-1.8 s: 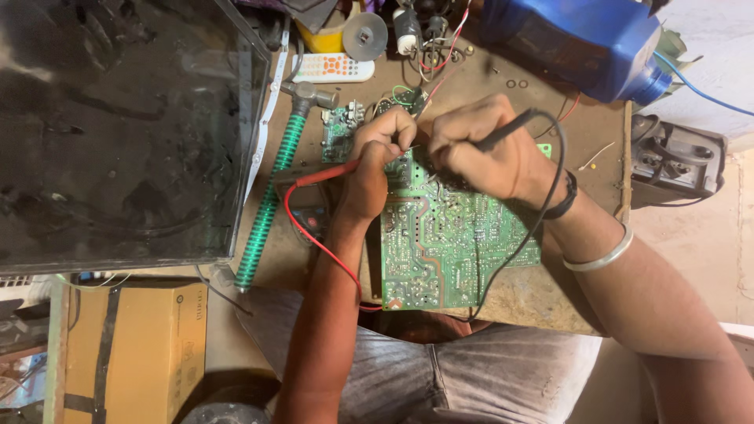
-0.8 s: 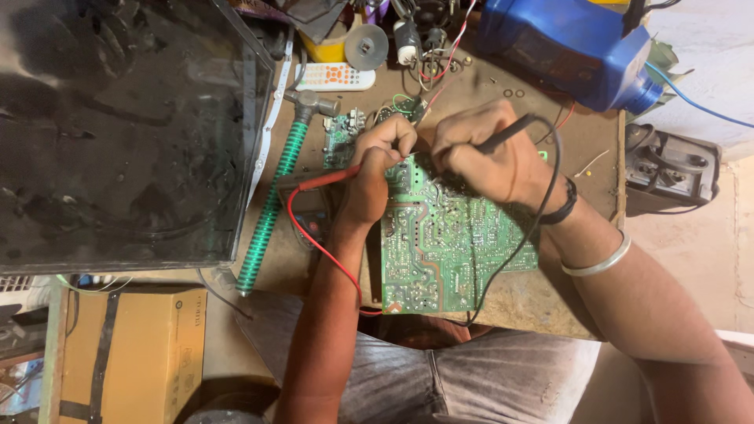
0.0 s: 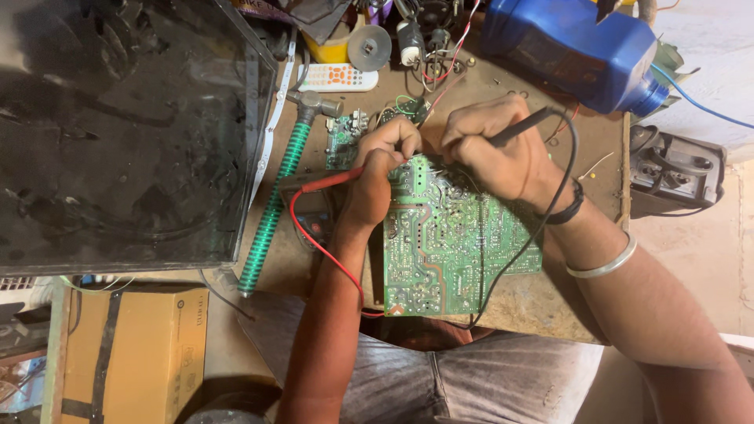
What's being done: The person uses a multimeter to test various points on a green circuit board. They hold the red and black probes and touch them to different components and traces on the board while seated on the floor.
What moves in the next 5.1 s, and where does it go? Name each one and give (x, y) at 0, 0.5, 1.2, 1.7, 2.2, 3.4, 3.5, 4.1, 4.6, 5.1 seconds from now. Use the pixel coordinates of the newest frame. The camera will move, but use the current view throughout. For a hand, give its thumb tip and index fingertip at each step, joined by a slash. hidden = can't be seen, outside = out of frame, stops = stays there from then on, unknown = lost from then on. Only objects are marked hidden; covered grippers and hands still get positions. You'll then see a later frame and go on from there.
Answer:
large green circuit board: (459, 236) (459, 235) (459, 236) (461, 235) (459, 236) (403, 253) (402, 244) (454, 247) stops
red multimeter probe: (352, 174) (351, 174) (352, 174) (351, 175) (351, 175) (287, 210) (324, 189) (355, 183) stops
black multimeter probe: (501, 139) (502, 137) (504, 137) (514, 127) (509, 129) (440, 139) (430, 142) (519, 142) (512, 140) (504, 139)
left hand: (397, 155)/(401, 156) (395, 157)/(400, 160) (396, 155)/(402, 157) (394, 157)/(404, 161) (393, 157)/(404, 161) (337, 181)/(356, 168) (327, 177)/(337, 184) (397, 163)/(401, 165) stops
right hand: (461, 147)/(454, 152) (461, 144)/(457, 149) (471, 146)/(466, 156) (477, 147)/(479, 167) (475, 151)/(479, 166) (415, 173)/(428, 171) (412, 176)/(428, 174) (490, 171)/(515, 170) (482, 161)/(505, 168) (476, 165)/(501, 169)

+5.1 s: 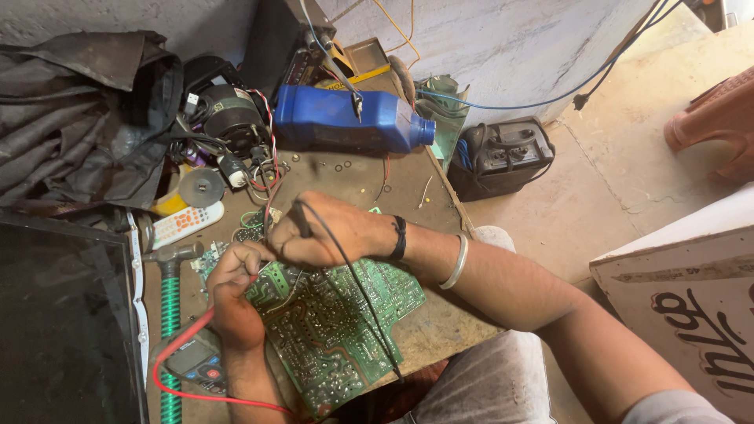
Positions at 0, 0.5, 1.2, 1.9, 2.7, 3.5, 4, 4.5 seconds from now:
large green circuit board: (330, 316) (330, 319) (329, 319) (329, 319) (329, 317) (328, 318) (344, 305) (343, 303)
black multimeter probe: (302, 225) (303, 229) (301, 226) (301, 242) (307, 231) (303, 254) (311, 206) (316, 209)
left hand: (241, 282)/(253, 276) (241, 283)/(252, 276) (240, 283)/(251, 276) (238, 278)/(249, 274) (239, 278)/(250, 277) (240, 276)/(252, 274) (250, 274)/(272, 263) (252, 273)/(264, 268)
right hand: (290, 255)/(313, 246) (292, 258)/(315, 250) (288, 257)/(307, 250) (285, 265)/(304, 254) (284, 262)/(305, 257) (289, 267)/(300, 264) (296, 236)/(313, 244) (300, 237)/(316, 248)

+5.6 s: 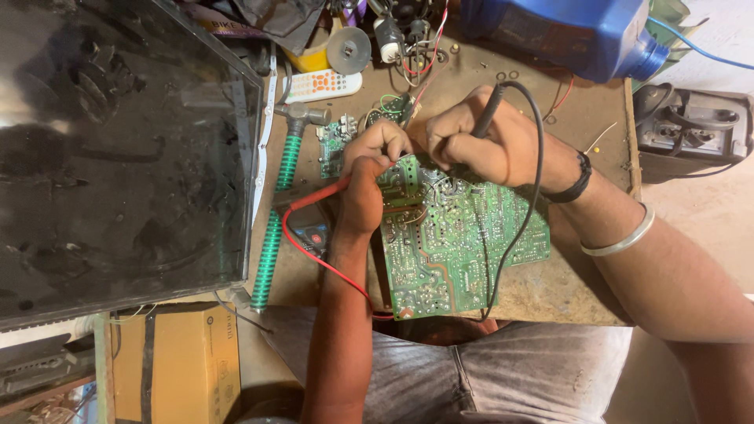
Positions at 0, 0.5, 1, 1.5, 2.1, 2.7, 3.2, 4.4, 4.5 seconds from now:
black multimeter probe: (482, 125) (479, 127) (482, 125) (481, 129) (482, 127) (480, 134) (473, 147) (478, 138) (473, 146)
right hand: (451, 151)/(457, 166) (449, 152)/(455, 166) (450, 153)/(456, 167) (449, 153)/(456, 165) (451, 153)/(459, 165) (448, 160)/(457, 170) (447, 167)/(454, 174) stops

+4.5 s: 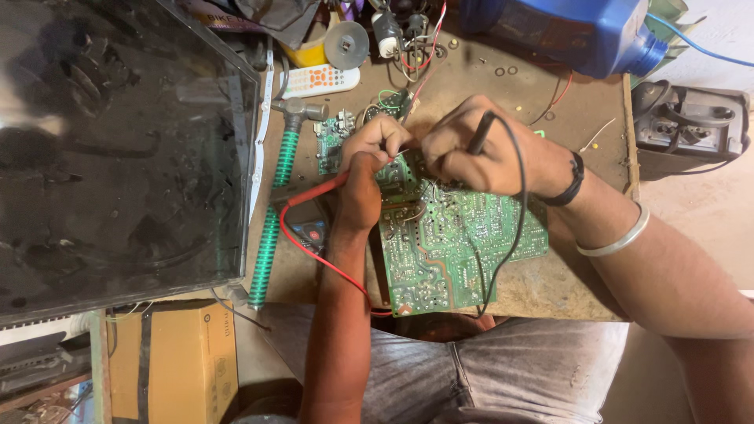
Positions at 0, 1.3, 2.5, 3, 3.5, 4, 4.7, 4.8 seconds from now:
large green circuit board: (458, 226) (446, 198) stops
black multimeter probe: (476, 141) (535, 200) (523, 199) (515, 198) (515, 202) (514, 201) (517, 199) (510, 207)
left hand: (380, 157)/(387, 157) (371, 144)/(377, 147) stops
right hand: (445, 162)/(446, 168) (482, 181)/(485, 175) (473, 178)/(477, 171) (469, 192)/(467, 172) stops

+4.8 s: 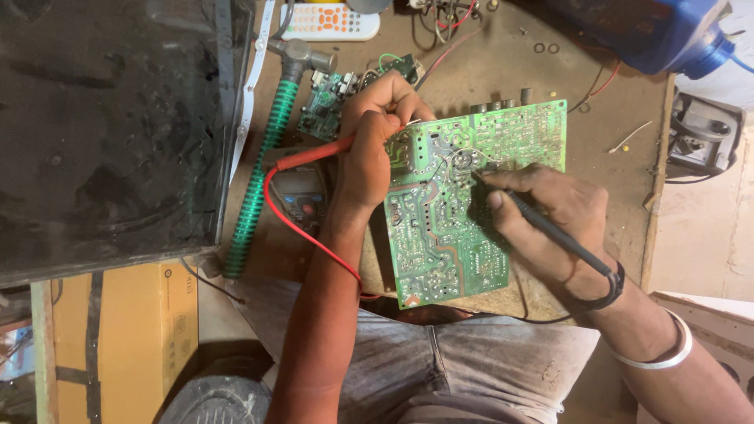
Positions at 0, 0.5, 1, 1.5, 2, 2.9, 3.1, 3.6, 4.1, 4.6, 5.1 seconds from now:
black multimeter probe: (542, 224) (538, 225) (550, 215) (550, 215) (550, 209) (555, 209) (551, 209) (556, 210) (550, 207) (547, 207) (553, 207)
right hand: (496, 196)/(493, 172) (493, 196)/(490, 172) (498, 187)/(499, 166) (499, 184)/(496, 169) (501, 179)/(498, 165) (501, 177)/(497, 166) (500, 176)/(495, 166) (505, 176)/(502, 162) (498, 177)/(497, 162) stops

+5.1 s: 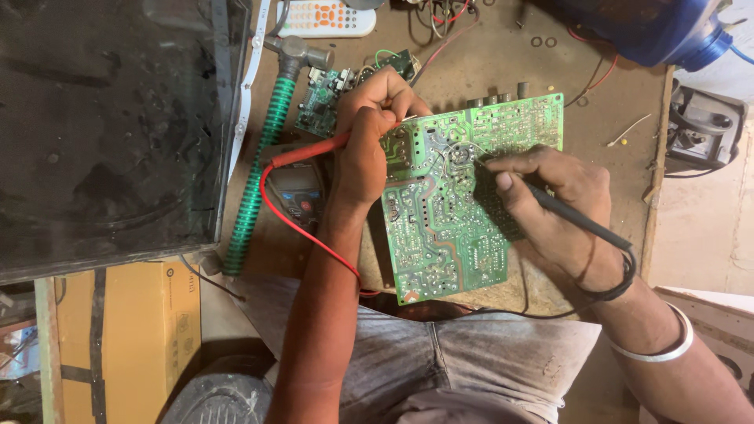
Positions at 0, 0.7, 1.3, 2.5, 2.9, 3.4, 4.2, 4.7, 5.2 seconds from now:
black multimeter probe: (553, 205) (533, 207) (535, 200) (537, 210) (538, 212) (541, 212) (540, 212) (559, 209) (558, 217)
right hand: (500, 179)/(497, 162) (484, 188)/(488, 164) (488, 185)/(487, 163) (484, 189)/(484, 172) (487, 190)/(488, 172) (491, 187)/(492, 169) (487, 187)/(489, 170) (499, 189)/(498, 180) (495, 194)/(489, 199)

